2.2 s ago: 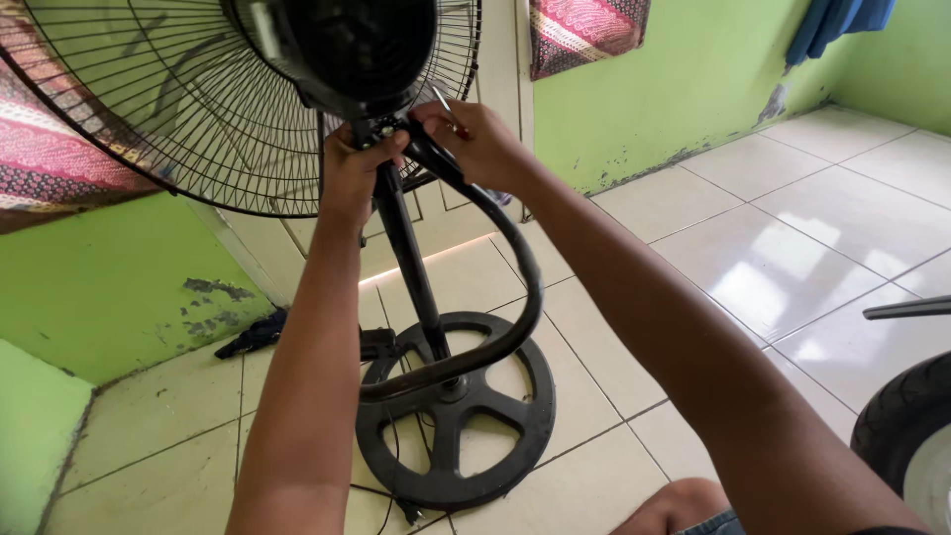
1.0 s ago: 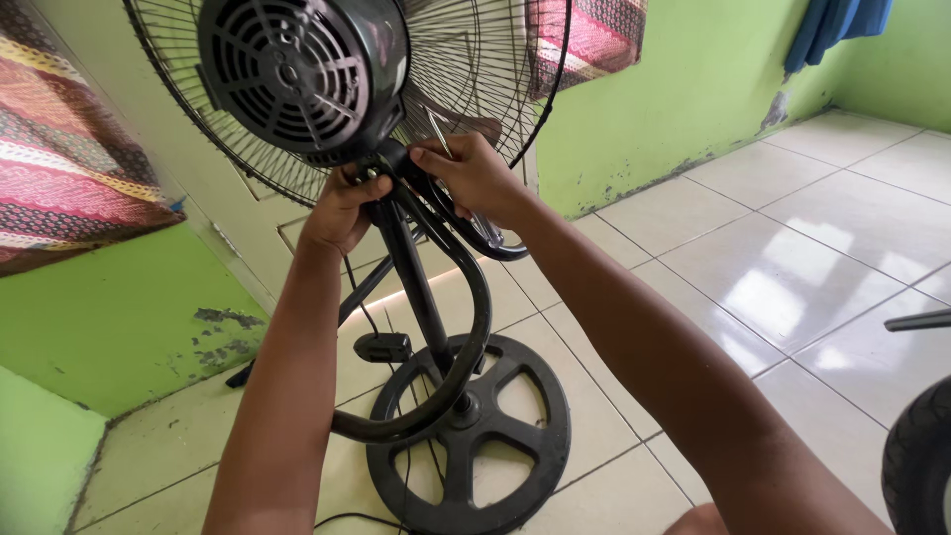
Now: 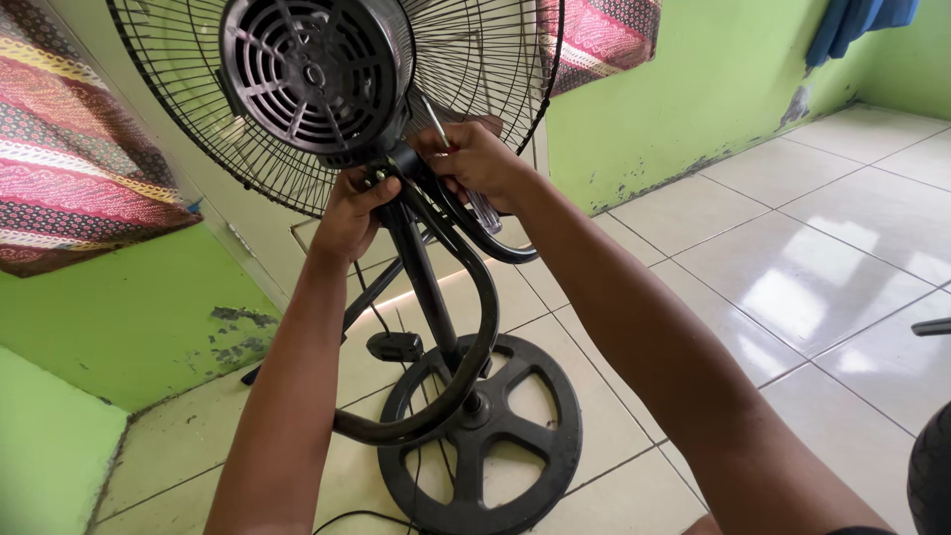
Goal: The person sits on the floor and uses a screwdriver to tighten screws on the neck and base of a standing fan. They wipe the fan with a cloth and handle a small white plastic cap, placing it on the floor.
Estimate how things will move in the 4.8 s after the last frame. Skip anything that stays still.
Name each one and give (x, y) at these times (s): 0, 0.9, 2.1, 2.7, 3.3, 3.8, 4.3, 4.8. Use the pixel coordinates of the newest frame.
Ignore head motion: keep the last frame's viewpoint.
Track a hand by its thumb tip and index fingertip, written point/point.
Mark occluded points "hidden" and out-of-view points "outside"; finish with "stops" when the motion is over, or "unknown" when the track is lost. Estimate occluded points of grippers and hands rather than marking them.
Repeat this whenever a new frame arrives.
black standing fan: (401, 230) (402, 233) (402, 241) (409, 260) (384, 240) stops
screwdriver with clear handle: (453, 156) (452, 155) (451, 152) (456, 158) (481, 175) (679, 283) (655, 416) (636, 416)
left hand: (399, 179)/(399, 175) (399, 182)/(401, 173) (407, 160)/(398, 158) (403, 157)/(374, 146) (419, 174)/(367, 162) (638, 277)/(633, 259) (635, 430)/(637, 428) (617, 431)/(618, 431)
right hand: (425, 160)/(409, 152) (419, 150)/(416, 164) (425, 155)/(418, 158) (435, 157)/(433, 155) (462, 176)/(461, 174) (648, 271)/(649, 266) (650, 438)/(653, 437) (626, 430)/(634, 431)

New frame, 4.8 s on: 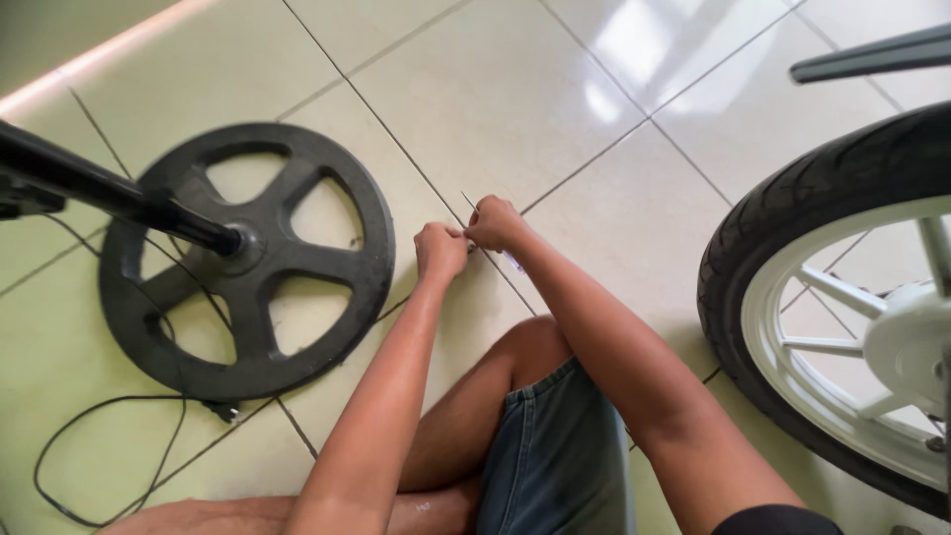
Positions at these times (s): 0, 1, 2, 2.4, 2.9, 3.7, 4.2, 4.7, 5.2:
screwdriver with clear handle: (478, 214) hidden hidden hidden hidden hidden hidden hidden outside

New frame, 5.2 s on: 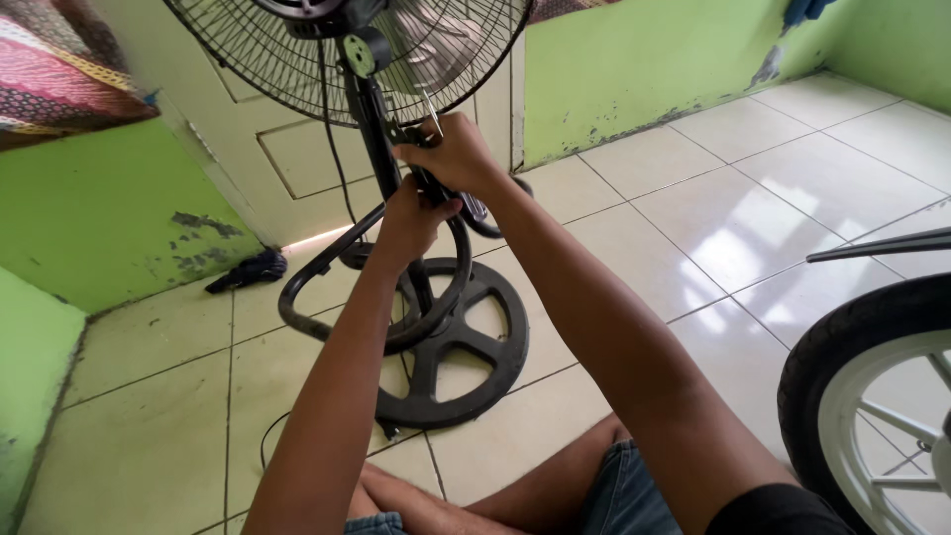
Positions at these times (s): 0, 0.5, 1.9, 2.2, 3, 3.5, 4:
black tubular stand frame: (453, 260) (451, 298) (418, 339) (419, 346) (440, 345) stops
screwdriver with clear handle: (440, 131) (487, 205) hidden hidden hidden hidden hidden
small metal bolt: hidden hidden hidden hidden (377, 280) (436, 325) hidden
left hand: (457, 204)/(432, 194) (481, 268)/(461, 249) (486, 352)/(475, 339) (490, 357)/(480, 344) (388, 276)/(384, 280) (431, 324)/(442, 326) (445, 323)/(457, 323)
right hand: (399, 158)/(420, 149) (452, 231)/(457, 218) (503, 294)/(500, 289) (509, 305)/(506, 300) (495, 287)/(493, 290) (473, 297)/(476, 297) (456, 305)/(463, 298)

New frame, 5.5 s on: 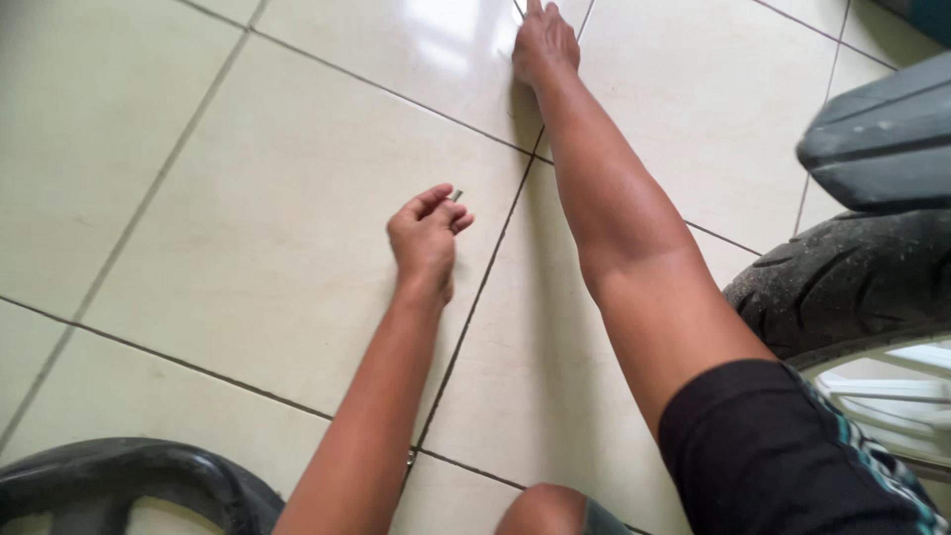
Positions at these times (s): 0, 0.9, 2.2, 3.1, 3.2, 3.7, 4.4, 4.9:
screwdriver with clear handle: hidden (246, 443) outside (381, 450) (382, 432) (378, 410) outside outside
round metal washer plate: hidden outside outside (338, 487) (334, 460) (341, 420) outside outside
small metal bolt: (455, 196) (107, 508) outside (330, 465) (328, 450) (323, 458) hidden hidden
left hand: (450, 205)/(452, 193) outside/(81, 508) outside (337, 459)/(334, 460) (331, 449)/(330, 448) (339, 452)/(313, 455) outside outside
right hand: (532, 49)/(534, 7) (104, 498)/(120, 464) outside (332, 471)/(340, 455) (331, 450)/(341, 424) (350, 415)/(360, 390) outside outside

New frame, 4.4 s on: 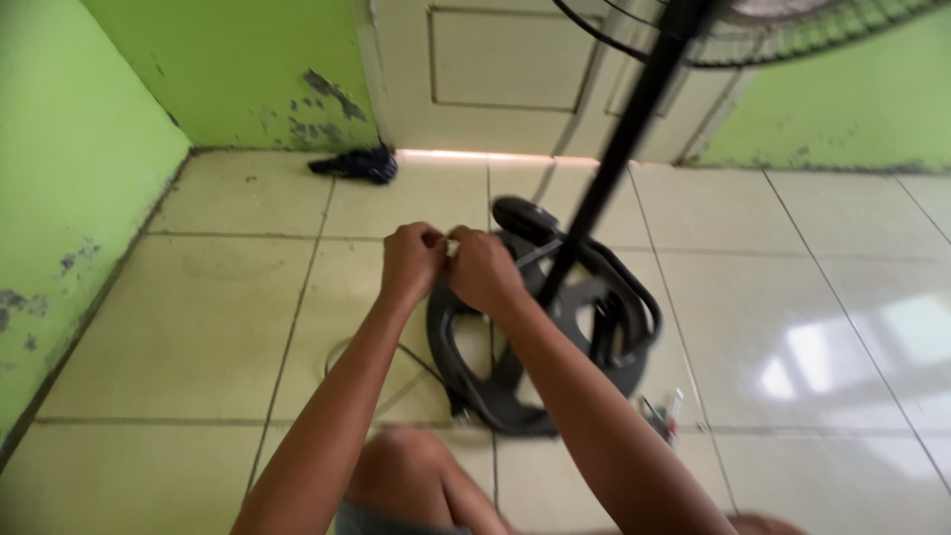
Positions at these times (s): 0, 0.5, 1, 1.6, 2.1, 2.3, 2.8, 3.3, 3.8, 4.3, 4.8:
black standing fan: (632, 126) (632, 126) (632, 126) (632, 126) (632, 126) (632, 126) (638, 71) (652, 97) (714, 129) (755, 140) (766, 160)
dark patterned cloth: (358, 165) (358, 165) (342, 160) (304, 198) (328, 187) (440, 150) (610, 141) outside outside (715, 3) (693, 22)
left hand: (444, 240)/(441, 242) (374, 177)/(375, 168) (354, 153)/(344, 151) (229, 189)/(233, 201) (297, 179)/(307, 146) (402, 123)/(427, 87) (607, 94)/(612, 79) (625, 21)/(647, 33) (682, 22)/(672, 6) (678, 19)/(674, 15) (669, 54)/(671, 18)
right hand: (452, 261)/(450, 239) (401, 179)/(395, 169) (390, 185)/(400, 170) (328, 163)/(330, 141) (321, 140)/(306, 116) (476, 131)/(471, 73) (613, 161)/(657, 130) outside outside outside (743, 1)/outside

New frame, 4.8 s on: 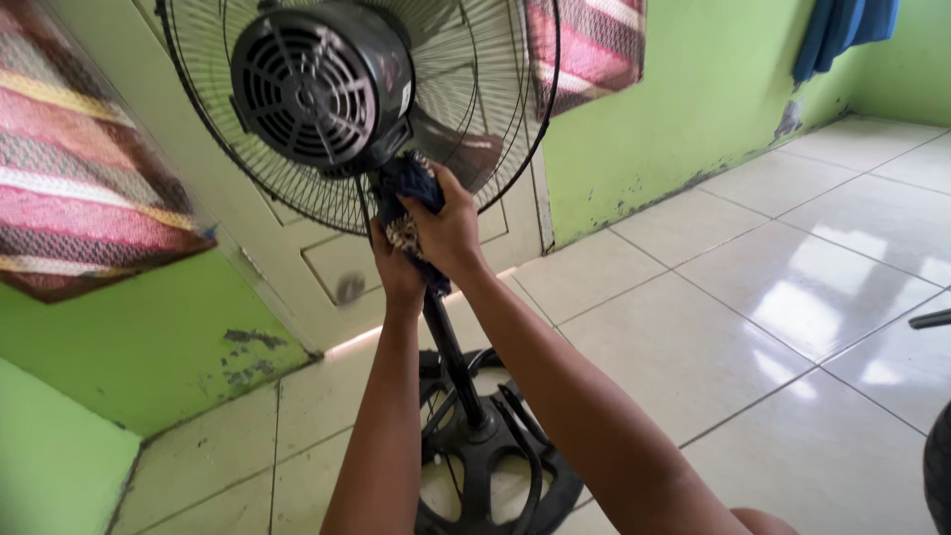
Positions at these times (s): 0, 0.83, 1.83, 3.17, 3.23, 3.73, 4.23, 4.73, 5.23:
black standing fan: (423, 282) (385, 265) stops
dark patterned cloth: (407, 208) (410, 381) outside hidden hidden hidden hidden hidden hidden
round metal washer plate: (349, 288) (349, 288) outside (390, 293) (403, 273) (386, 201) (384, 205) (385, 197) (388, 196)
left hand: (405, 229)/(399, 209) outside outside (391, 302)/(403, 312) (400, 282)/(415, 293) (377, 220)/(361, 197) (374, 215)/(364, 196) (376, 209)/(365, 183) (375, 206)/(371, 181)
right hand: (404, 197)/(419, 166) (340, 469)/(326, 422) outside (406, 323)/(390, 292) (414, 300)/(404, 267) (399, 213)/(399, 196) (392, 212)/(399, 199) (388, 210)/(413, 194) (399, 213)/(414, 201)

